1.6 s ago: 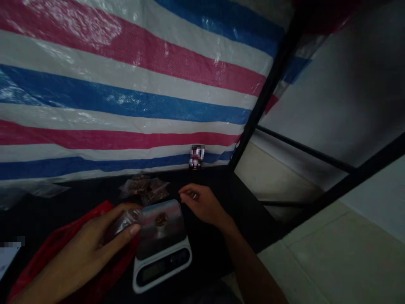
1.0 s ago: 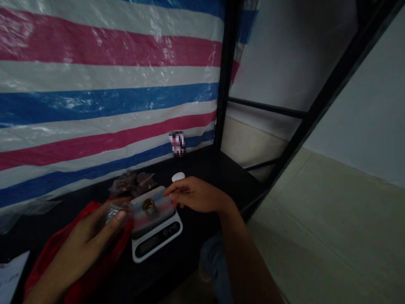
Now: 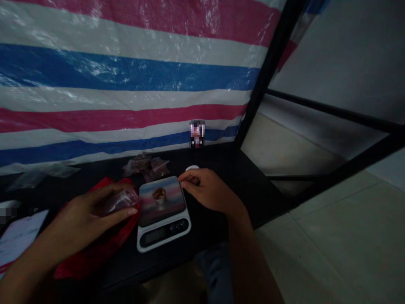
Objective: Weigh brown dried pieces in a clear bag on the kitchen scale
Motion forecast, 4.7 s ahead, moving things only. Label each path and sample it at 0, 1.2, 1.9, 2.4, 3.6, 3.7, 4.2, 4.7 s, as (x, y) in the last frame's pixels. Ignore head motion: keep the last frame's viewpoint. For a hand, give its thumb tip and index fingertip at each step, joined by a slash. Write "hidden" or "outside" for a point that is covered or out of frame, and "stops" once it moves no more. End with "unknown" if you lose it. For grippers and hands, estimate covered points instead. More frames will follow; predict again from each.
small clear plastic bag: (121, 201) (142, 202) (170, 192) (174, 192) (138, 197) (131, 195) (144, 168) (159, 166)
left hand: (134, 207)/(127, 190) (154, 207)/(154, 193) (173, 199)/(169, 174) (184, 197)/(174, 168) (135, 197)/(136, 175) (137, 198)/(131, 171) (116, 205)/(122, 191) unknown
right hand: (183, 185)/(174, 185) (156, 205)/(148, 191) (166, 195)/(163, 186) (176, 197)/(168, 183) (152, 195)/(148, 175) (133, 200)/(127, 188) (152, 160)/(153, 162) (165, 163)/(163, 163)

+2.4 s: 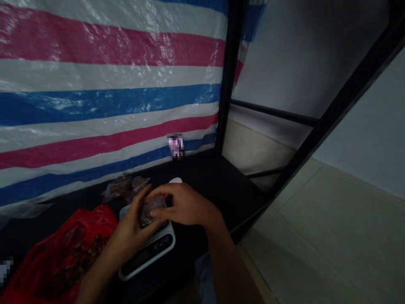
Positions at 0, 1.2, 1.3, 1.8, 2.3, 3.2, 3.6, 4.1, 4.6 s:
small clear plastic bag: (153, 209) (114, 223) (104, 223) (116, 193) (137, 186) (147, 180) stops
red plastic bag of dried pieces: (66, 253) (66, 253) (66, 253) (66, 253) (70, 255) (75, 258) (79, 258) (84, 255) (85, 256)
left hand: (163, 213)/(152, 186) (110, 223)/(112, 200) (113, 224)/(106, 197) (90, 236)/(98, 220) unknown
right hand: (151, 215)/(142, 202) (129, 217)/(124, 198) (105, 226)/(99, 216) (124, 182)/(127, 184) (145, 182)/(142, 182) (77, 258)/(78, 258) (78, 255)/(79, 259) (127, 212)/(124, 216) (134, 215)/(129, 215)

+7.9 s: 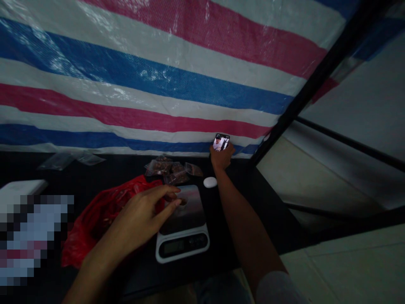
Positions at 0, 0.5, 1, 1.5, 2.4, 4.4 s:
smartphone with lit screen: (220, 144) (222, 147) (230, 147) (248, 141) (242, 133) (163, 147)
right hand: (213, 146)/(226, 143) (216, 149)/(228, 145) (223, 148)/(238, 142) (235, 143)/(258, 132) (231, 138)/(253, 119) (145, 164)/(185, 116)

